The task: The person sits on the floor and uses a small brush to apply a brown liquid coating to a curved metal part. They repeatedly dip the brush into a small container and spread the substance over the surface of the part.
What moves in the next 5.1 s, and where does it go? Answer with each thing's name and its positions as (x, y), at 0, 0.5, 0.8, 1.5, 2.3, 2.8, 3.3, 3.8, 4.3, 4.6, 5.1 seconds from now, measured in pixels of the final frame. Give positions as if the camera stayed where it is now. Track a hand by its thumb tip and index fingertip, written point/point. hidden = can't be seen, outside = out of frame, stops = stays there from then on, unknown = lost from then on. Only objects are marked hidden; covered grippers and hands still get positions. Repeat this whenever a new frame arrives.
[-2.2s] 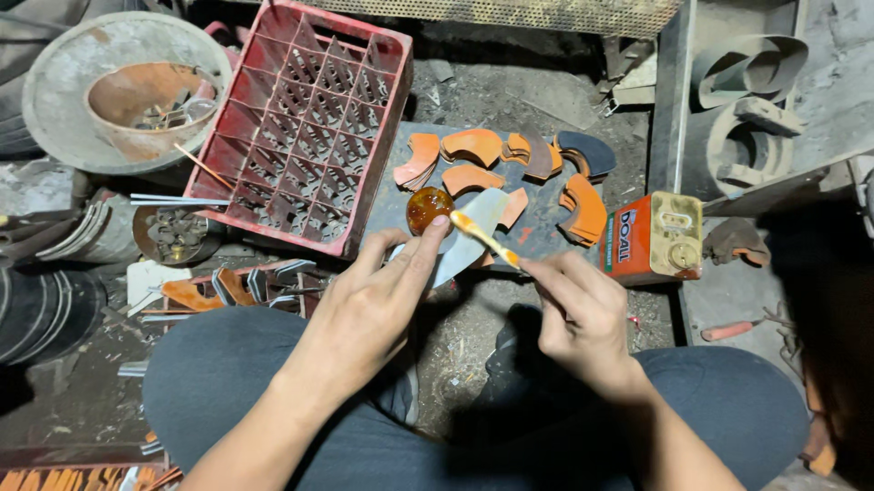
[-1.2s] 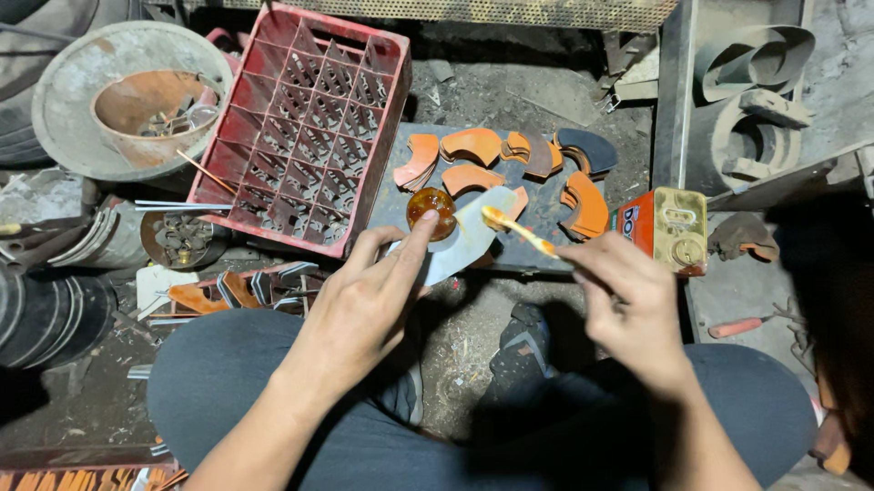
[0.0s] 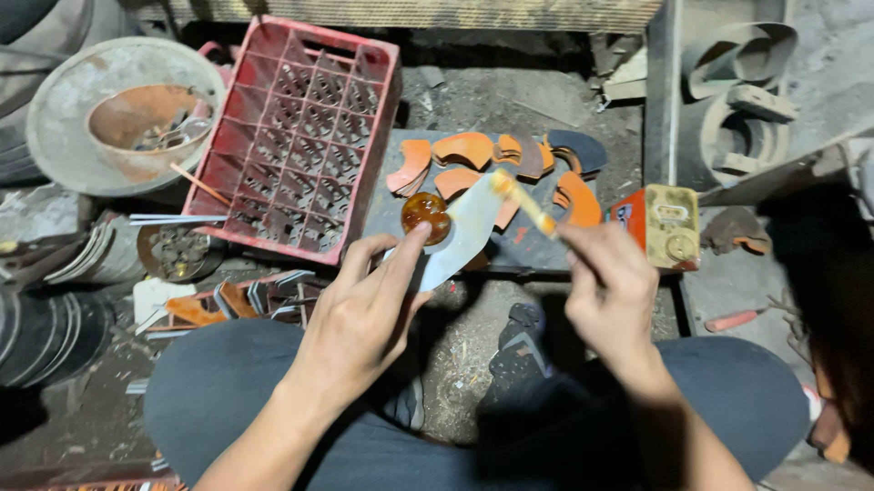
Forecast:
curved pale blue-grey flat part: (462, 237) (476, 247) (445, 212) (469, 238) (476, 296) (463, 258) (448, 231) (451, 233) (455, 233) (458, 232) (419, 225)
orange and white toothbrush: (538, 217) (584, 195) (592, 212) (593, 231) (541, 247) (556, 227) (501, 258) (513, 249) (496, 269) (503, 270) (472, 219)
left hand: (422, 298)/(419, 223) (429, 309)/(424, 235) (442, 282)/(455, 230) (418, 297)/(388, 244) (446, 289)/(460, 277) (418, 266)/(427, 250) (406, 256)/(412, 245) (411, 259)/(411, 244) (415, 264)/(412, 246) (422, 270)/(415, 245) (400, 270)/(387, 235)
right hand: (579, 254)/(565, 230) (617, 236)/(604, 210) (552, 263)/(549, 251) (548, 288)/(544, 285) (532, 302)/(530, 301) (554, 262)/(549, 256) (518, 277)/(527, 283) (522, 274)/(533, 284) (523, 280)/(536, 291) (534, 280)/(547, 288) (494, 233)/(495, 222)

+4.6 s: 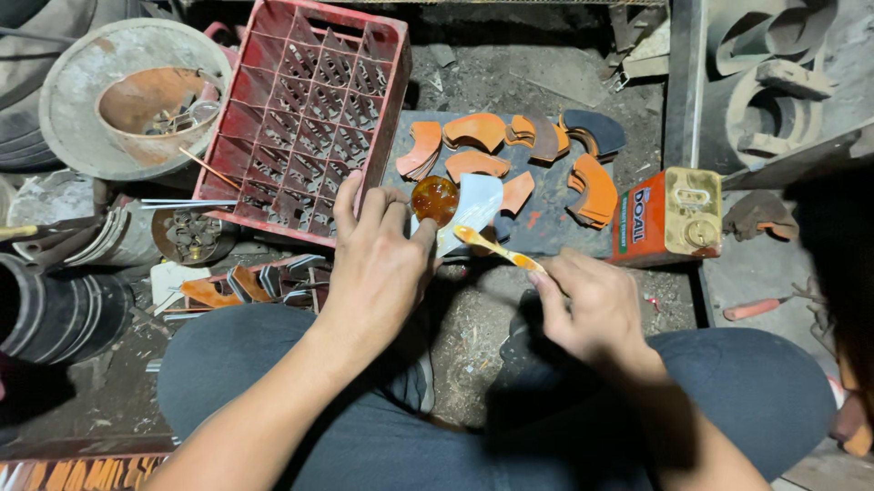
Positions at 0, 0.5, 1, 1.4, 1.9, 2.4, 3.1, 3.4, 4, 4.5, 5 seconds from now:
curved pale blue-grey flat part: (467, 218) (427, 211) (400, 203) (398, 195) (402, 196) (401, 194) (430, 151) (415, 175) (392, 186) (407, 207) (438, 203)
orange and white toothbrush: (513, 256) (483, 204) hidden hidden hidden (469, 183) (509, 169) (484, 202) (477, 205) (496, 221) (495, 232)
left hand: (430, 257)/(424, 231) (407, 257)/(394, 221) (391, 247)/(375, 216) (389, 239)/(372, 206) (392, 242)/(377, 209) (393, 245)/(376, 210) (418, 234)/(393, 177) (411, 237)/(384, 198) (385, 246)/(361, 202) (398, 255)/(381, 217) (420, 248)/(408, 214)
right hand: (546, 268)/(559, 275) (505, 219)/(507, 207) (464, 225)/(458, 205) (476, 215)/(477, 203) (476, 224)/(467, 204) (490, 204)/(493, 192) (541, 222)/(534, 207) (505, 221)/(500, 215) (497, 221)/(494, 212) (536, 247)/(533, 230) (546, 248)/(540, 235)

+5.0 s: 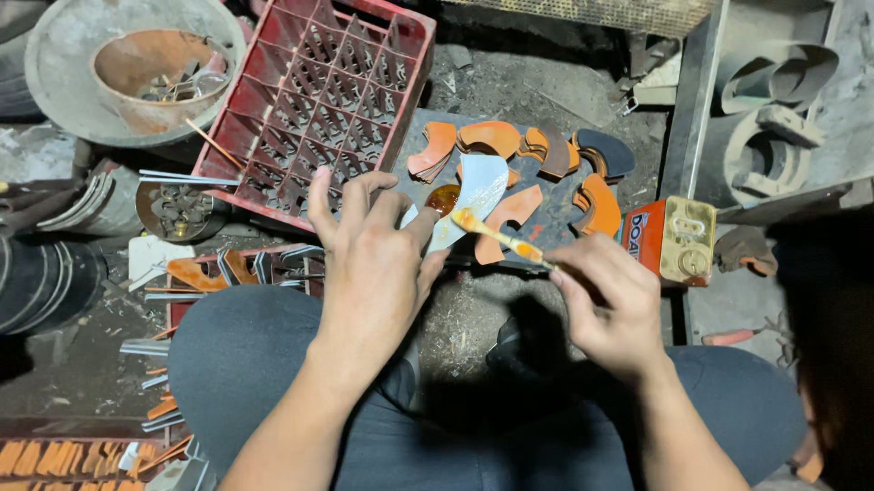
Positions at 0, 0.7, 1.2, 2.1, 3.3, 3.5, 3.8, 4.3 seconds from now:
curved pale blue-grey flat part: (466, 211) (493, 220) (497, 229) (507, 239) (499, 233) (502, 231) (501, 236) (492, 231)
orange and white toothbrush: (516, 245) (548, 248) (571, 224) (592, 218) (616, 218) (572, 242) (572, 246) (589, 224)
left hand: (442, 255)/(435, 219) (449, 259)/(455, 221) (452, 260)/(458, 229) (457, 254)/(466, 231) (461, 273)/(466, 231) (467, 275)/(470, 231) (467, 278)/(473, 234) (462, 272)/(462, 233)
right hand: (566, 267)/(562, 254) (598, 267)/(595, 254) (610, 254)/(607, 241) (623, 251)/(625, 238) (635, 251)/(639, 236) (614, 265)/(614, 252) (614, 266)/(614, 251) (619, 252)/(621, 239)

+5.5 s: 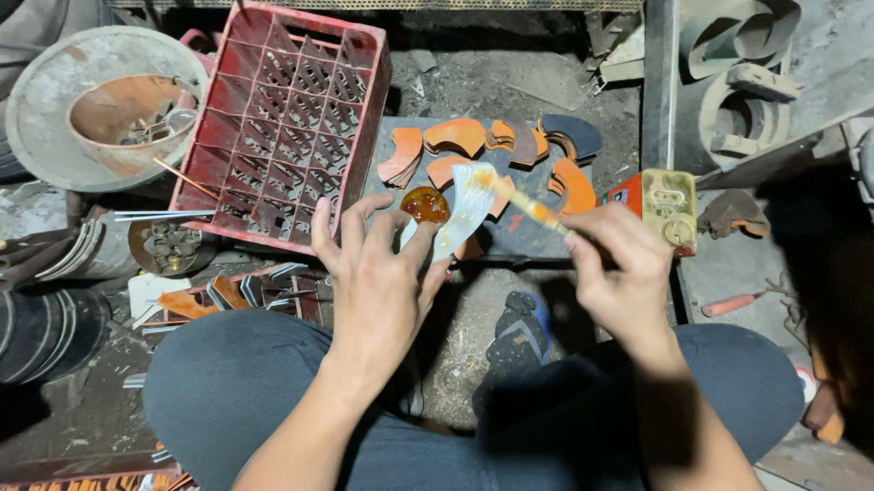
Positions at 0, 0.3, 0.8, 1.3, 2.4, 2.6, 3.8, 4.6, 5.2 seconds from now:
curved pale blue-grey flat part: (462, 218) (463, 222) (465, 226) (449, 225) (451, 224) (449, 229) (449, 228) (442, 230) (443, 224)
orange and white toothbrush: (535, 210) (531, 214) (541, 208) (542, 225) (544, 214) (539, 202) (530, 229) (530, 210) (513, 237)
left hand: (443, 265)/(434, 230) (440, 270)/(433, 230) (440, 268)/(436, 227) (429, 233)/(465, 229) (428, 243)/(470, 236) (425, 243)/(469, 237) (423, 243)/(469, 238) (420, 245)/(465, 236) (417, 237)/(463, 234)
right hand: (572, 235)/(568, 222) (572, 238)/(570, 225) (575, 236)/(572, 223) (576, 252)/(579, 238) (577, 238)/(572, 224) (571, 244)/(568, 226) (569, 251)/(567, 235) (563, 242)/(561, 227) (558, 258)/(552, 244)

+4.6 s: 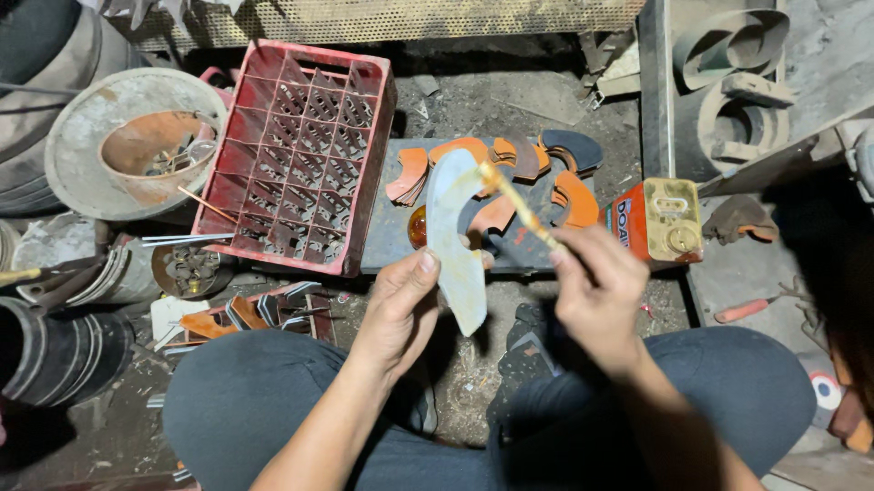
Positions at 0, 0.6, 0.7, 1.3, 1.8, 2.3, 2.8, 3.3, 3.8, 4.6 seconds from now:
curved pale blue-grey flat part: (448, 243) (448, 237) (451, 240) (452, 242) (445, 237) (459, 244) (467, 253) (462, 251) (469, 254) (470, 253)
orange and white toothbrush: (531, 221) (515, 247) (524, 237) (536, 227) (574, 203) (541, 222) (541, 215) (523, 232) (544, 217) (581, 198)
left hand: (428, 257)/(470, 248) (424, 250)/(468, 246) (426, 255)/(468, 245) (432, 256)/(472, 250) (424, 256)/(464, 244) (437, 259)/(478, 253) (450, 269)/(485, 260) (448, 265)/(483, 263) (456, 273)/(485, 261) (454, 272)/(486, 265)
right hand: (564, 250)/(561, 235) (559, 266)/(553, 252) (565, 263)/(559, 249) (577, 255)/(569, 239) (602, 237)/(600, 223) (587, 253)/(582, 235) (571, 253)/(565, 236) (566, 257)/(559, 241) (575, 247)/(571, 231) (609, 240)/(609, 224)

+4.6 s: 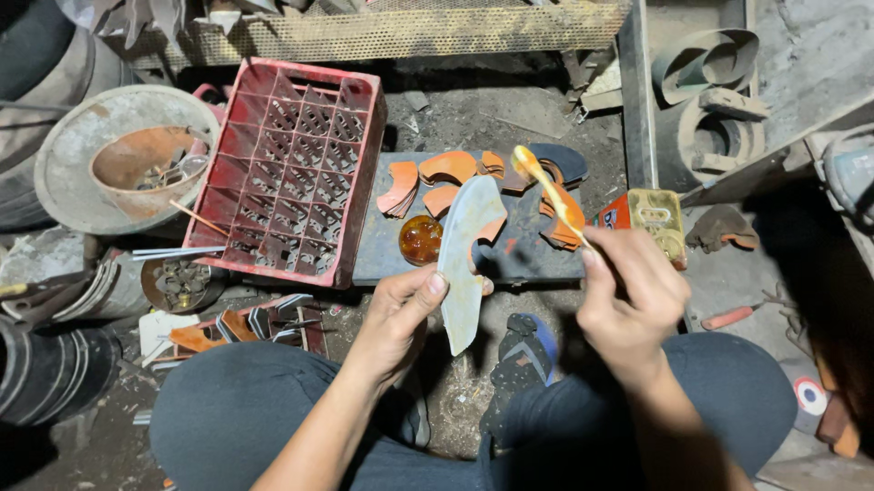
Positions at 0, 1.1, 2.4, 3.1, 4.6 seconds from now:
curved pale blue-grey flat part: (457, 262) (458, 264) (442, 257) (444, 257) (388, 228)
orange and white toothbrush: (563, 207) (504, 243) (516, 233) (503, 242) (483, 228)
left hand: (442, 280)/(474, 274) (444, 277)/(477, 278) (424, 266)/(462, 260) (427, 266)/(460, 259) (374, 240)/(404, 233)
right hand: (591, 247)/(590, 231) (538, 274)/(530, 258) (548, 263)/(542, 250) (537, 273)/(527, 261) (432, 279)/(434, 268)

